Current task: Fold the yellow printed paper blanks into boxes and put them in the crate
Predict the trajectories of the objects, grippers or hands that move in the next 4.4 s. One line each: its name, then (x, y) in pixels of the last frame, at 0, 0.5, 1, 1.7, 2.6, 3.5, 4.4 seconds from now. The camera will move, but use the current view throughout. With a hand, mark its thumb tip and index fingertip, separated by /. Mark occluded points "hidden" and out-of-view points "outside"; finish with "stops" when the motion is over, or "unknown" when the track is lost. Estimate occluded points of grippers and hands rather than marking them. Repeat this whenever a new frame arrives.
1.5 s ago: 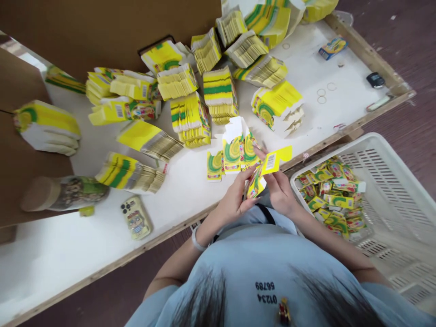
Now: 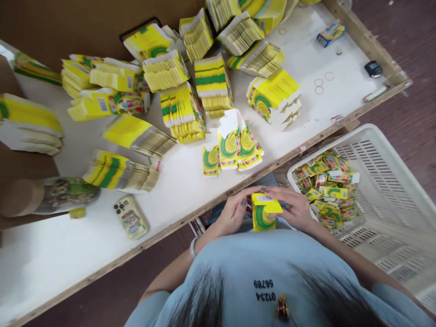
yellow printed paper box: (264, 213) (265, 210) (332, 180) hidden hidden hidden hidden
yellow printed paper box: (228, 145) (228, 145) (228, 144) (266, 173) (249, 203) (250, 207) (254, 211)
left hand: (250, 200)/(260, 189) (256, 201)/(258, 183) (228, 152)/(210, 140) (258, 194)/(251, 169) (246, 196)/(238, 176) unknown
right hand: (268, 212)/(263, 194) (267, 207)/(258, 190) (334, 165)/(339, 154) (272, 164)/(259, 149) (256, 190)/(256, 181) (257, 194)/(255, 179) (257, 203)/(249, 193)

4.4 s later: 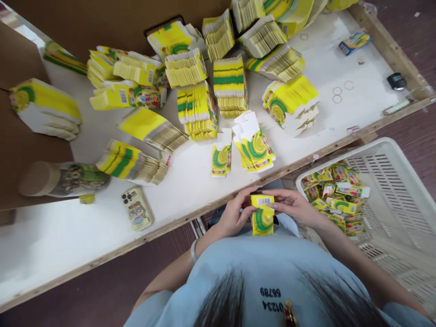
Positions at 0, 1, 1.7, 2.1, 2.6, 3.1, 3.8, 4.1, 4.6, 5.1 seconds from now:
yellow printed paper box: (221, 159) (251, 174) (262, 182) (257, 179) (249, 193) (250, 203) (254, 214) stops
left hand: (256, 208)/(258, 189) (247, 191)/(251, 187) (258, 204)/(255, 172) (260, 197)/(258, 175) (254, 191)/(252, 186) (244, 196)/(238, 176) (247, 202)/(240, 177) (248, 202)/(255, 192) (244, 202)/(250, 196) (245, 203)/(250, 195)
right hand: (266, 207)/(258, 196) (252, 173)/(249, 164) (255, 190)/(249, 184) (257, 177)/(249, 171) (258, 181)/(257, 175) (255, 193)/(253, 177) (258, 195)/(255, 197) (260, 201)/(253, 192) (254, 212)/(245, 191) (257, 211)/(245, 191)

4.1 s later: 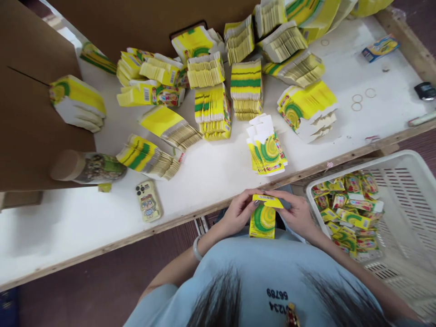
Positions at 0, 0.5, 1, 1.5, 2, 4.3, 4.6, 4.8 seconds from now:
yellow printed paper box: (264, 217) (261, 216) (262, 216) (278, 204) hidden hidden hidden hidden
yellow printed paper box: (269, 147) (269, 147) (269, 147) (269, 147) (258, 147) (259, 185) (262, 197) (262, 206)
left hand: (258, 203)/(265, 194) (255, 203)/(260, 198) (255, 204)/(259, 197) (250, 178)/(248, 172) (256, 149)/(243, 157) (261, 190)/(265, 193) (258, 193)/(258, 176) (259, 204)/(254, 179)
right hand: (270, 203)/(263, 194) (263, 215)/(255, 193) (267, 213)/(255, 193) (288, 193)/(281, 177) (345, 177)/(362, 159) (270, 179)/(266, 186) (268, 188)/(277, 173) (268, 194)/(274, 187)

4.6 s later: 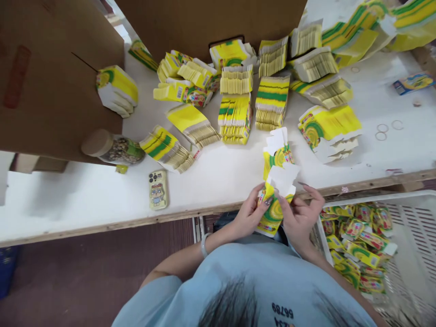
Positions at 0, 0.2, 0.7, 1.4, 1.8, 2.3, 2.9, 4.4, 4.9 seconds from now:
yellow printed paper box: (274, 207) (272, 216) (271, 229) (276, 231) (297, 228) hidden hidden hidden hidden
yellow printed paper box: (279, 154) (279, 154) (279, 154) (279, 154) (279, 154) (278, 157) (300, 194) (281, 203) (273, 213)
left hand: (269, 202)/(269, 185) (268, 213)/(265, 187) (260, 214)/(266, 189) (269, 215)/(276, 197) (282, 190)/(276, 177) (271, 157)/(262, 166) (288, 215)/(295, 174) (277, 204)/(283, 190) (268, 213)/(261, 183)
right hand: (278, 199)/(289, 186) (278, 205)/(284, 199) (281, 221)/(279, 207) (286, 228)/(276, 206) (318, 220)/(309, 208) (345, 201)/(355, 189) (318, 190)/(314, 173) (289, 195)/(291, 187) (286, 209)/(287, 197)

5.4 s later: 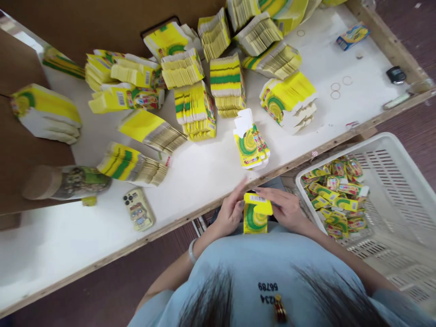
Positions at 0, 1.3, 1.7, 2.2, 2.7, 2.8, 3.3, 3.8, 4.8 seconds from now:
yellow printed paper box: (250, 143) (246, 141) (270, 158) (270, 173) (259, 195) (258, 199) (258, 211) stops
left hand: (243, 202)/(247, 177) (244, 141)/(235, 151) (265, 168)/(255, 176) (270, 198)/(270, 164) (257, 192)/(248, 172) (255, 196)/(244, 174) (248, 199)/(254, 179) (251, 198)/(259, 186) (252, 199)/(260, 181)
right hand: (261, 206)/(254, 192) (349, 169)/(364, 151) (279, 150)/(281, 136) (276, 171)/(271, 149) (266, 182)/(270, 175) (267, 186)/(269, 183) (267, 199)/(262, 187) (258, 211)/(254, 188) (264, 211)/(253, 186)

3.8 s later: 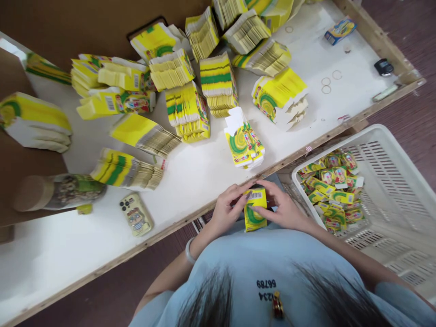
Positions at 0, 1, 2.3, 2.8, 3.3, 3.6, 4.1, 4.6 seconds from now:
yellow printed paper box: (255, 210) (258, 208) (335, 178) hidden hidden hidden hidden hidden
yellow printed paper box: (243, 141) (243, 141) (244, 139) (271, 158) (267, 173) (258, 179) (258, 208) (258, 210)
left hand: (248, 197)/(255, 185) (249, 198)/(255, 180) (239, 149)/(228, 152) (256, 165)/(244, 176) (267, 194)/(263, 157) (255, 183)/(258, 170) (249, 204)/(250, 192) (251, 197)/(255, 181)
right hand: (256, 210)/(251, 187) (261, 209)/(249, 185) (329, 173)/(341, 155) (277, 148)/(276, 137) (273, 168)/(257, 158) (264, 169)/(264, 169) (261, 192)/(258, 194) (257, 207)/(252, 187)

